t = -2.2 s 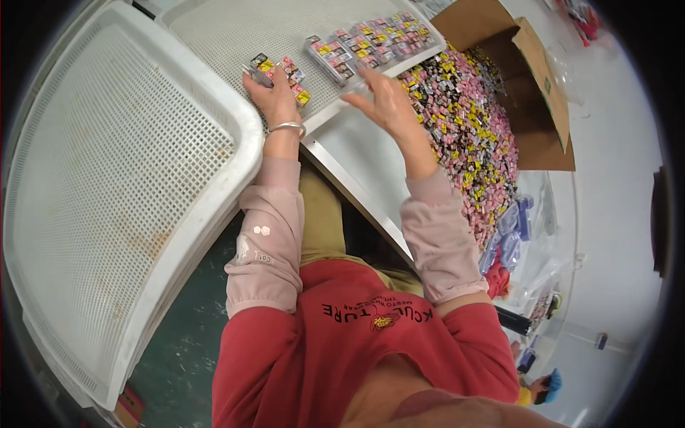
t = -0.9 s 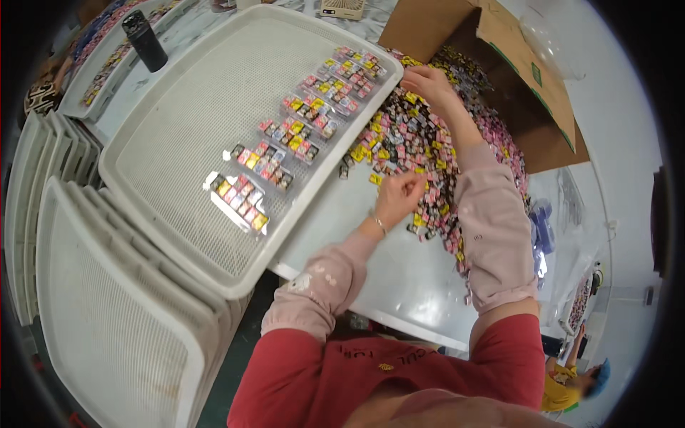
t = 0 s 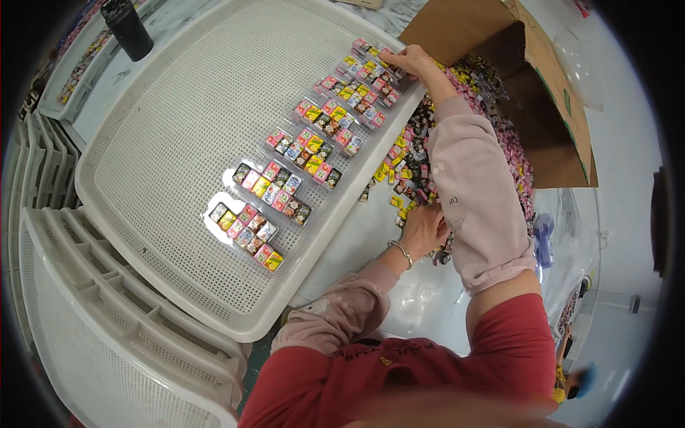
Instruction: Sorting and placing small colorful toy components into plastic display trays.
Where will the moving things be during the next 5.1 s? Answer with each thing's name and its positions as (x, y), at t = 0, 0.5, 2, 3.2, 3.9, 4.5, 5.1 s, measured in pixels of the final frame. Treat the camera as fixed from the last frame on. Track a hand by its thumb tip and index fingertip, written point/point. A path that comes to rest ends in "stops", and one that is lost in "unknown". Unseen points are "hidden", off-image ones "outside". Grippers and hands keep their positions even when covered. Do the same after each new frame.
stack of filled clear display trays: (379, 58) (370, 51) (451, 62) (378, 57) (371, 60) (386, 60) (387, 63)
left hand: (448, 223)/(443, 217) (444, 220)/(441, 213) (449, 210)/(445, 210) (449, 210)/(447, 209) (442, 210)/(441, 209) (449, 209)/(445, 211) (450, 216)/(448, 211)
right hand: (376, 55)/(399, 64) (369, 55)/(387, 60) (478, 68)/(447, 55) (393, 60)/(406, 55) (345, 46)/(338, 37) (405, 78)/(410, 71) (365, 144)/(362, 130)

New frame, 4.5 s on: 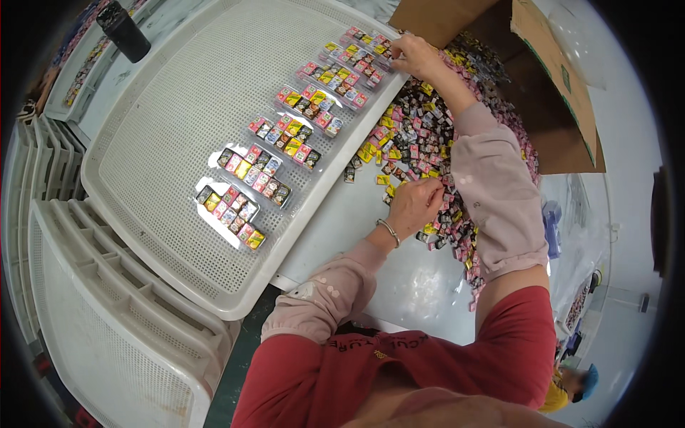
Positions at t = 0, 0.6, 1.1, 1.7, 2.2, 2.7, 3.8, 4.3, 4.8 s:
clear display tray of colorful toy pieces: (230, 215) (230, 215) (230, 215) (222, 207) (215, 190) (195, 213) (403, 137) (393, 45) (367, 42)
clear display tray of colorful toy pieces: hidden hidden hidden hidden hidden hidden (390, 164) (377, 153) (352, 147)
left hand: (441, 191)/(437, 193) (443, 198)/(441, 193) (420, 291)/(426, 282) (206, 212)/(211, 202) (208, 189)/(211, 179) (197, 208)/(196, 197) (346, 119)/(376, 102) (346, 131)/(356, 115) (314, 127)/(332, 109)
right hand: (391, 61)/(396, 54) (341, 124)/(338, 111) (270, 221)/(278, 197) (243, 233)/(235, 186) (241, 220)/(232, 189) (232, 243)/(214, 214) (416, 135)/(413, 126) (399, 41)/(399, 41) (381, 43)/(392, 38)

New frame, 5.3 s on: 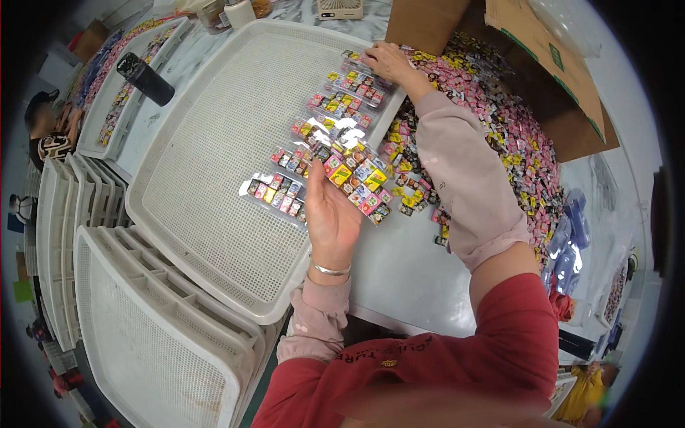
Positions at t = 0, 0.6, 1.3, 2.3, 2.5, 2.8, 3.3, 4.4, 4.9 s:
clear display tray of colorful toy pieces: (355, 177) (336, 172) (382, 225) (402, 216) (399, 204) (418, 131) (362, 73) (359, 80) (359, 80)
clear display tray of colorful toy pieces: hidden hidden hidden (341, 169) (335, 164) (329, 162) (310, 180) (321, 165) (347, 91)
left hand: (314, 162)/(327, 140) (293, 163)/(313, 135) (348, 205)/(377, 190) (352, 191)/(341, 165) (331, 178)/(325, 155) (305, 174)/(301, 152) (283, 186)/(293, 163) (274, 182)/(287, 153) (257, 179)/(266, 155)
right hand: (363, 61)/(364, 53) (384, 74)/(378, 63) (402, 69)/(397, 62) (423, 216)/(419, 201) (422, 195)/(415, 190) (434, 116)/(425, 113) (366, 70)/(373, 61) (347, 201)/(343, 160) (353, 105)/(356, 80)

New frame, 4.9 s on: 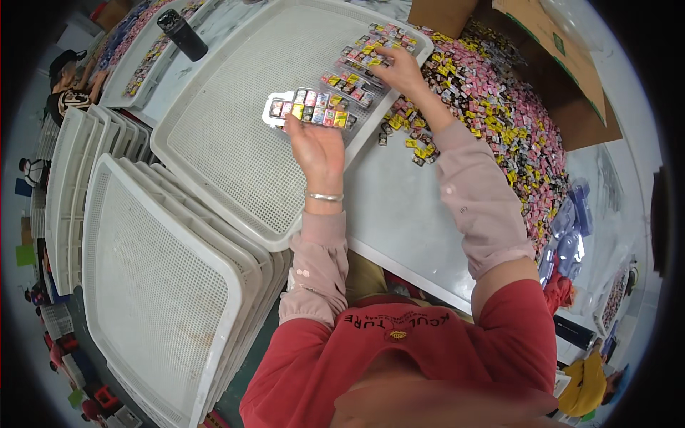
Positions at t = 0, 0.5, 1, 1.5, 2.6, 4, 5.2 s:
clear display tray of colorful toy pieces: (394, 35) (394, 35) (394, 35) (394, 35) (382, 32) (418, 215) (410, 225)
clear display tray of colorful toy pieces: (312, 109) (309, 117) (321, 117) (353, 69) (356, 79) hidden hidden
left hand: (282, 115)/(292, 97) (281, 120)/(300, 98) (299, 119)/(302, 104) (326, 61)/(317, 59) (354, 26)/(349, 29) (402, 200)/(399, 196) (394, 208)/(383, 200)
right hand: (370, 67)/(374, 47) (345, 105)/(350, 79) (345, 135)/(344, 106) (363, 70)/(367, 59) (399, 49)/(403, 38) (430, 200)/(428, 191) (418, 203)/(419, 202)

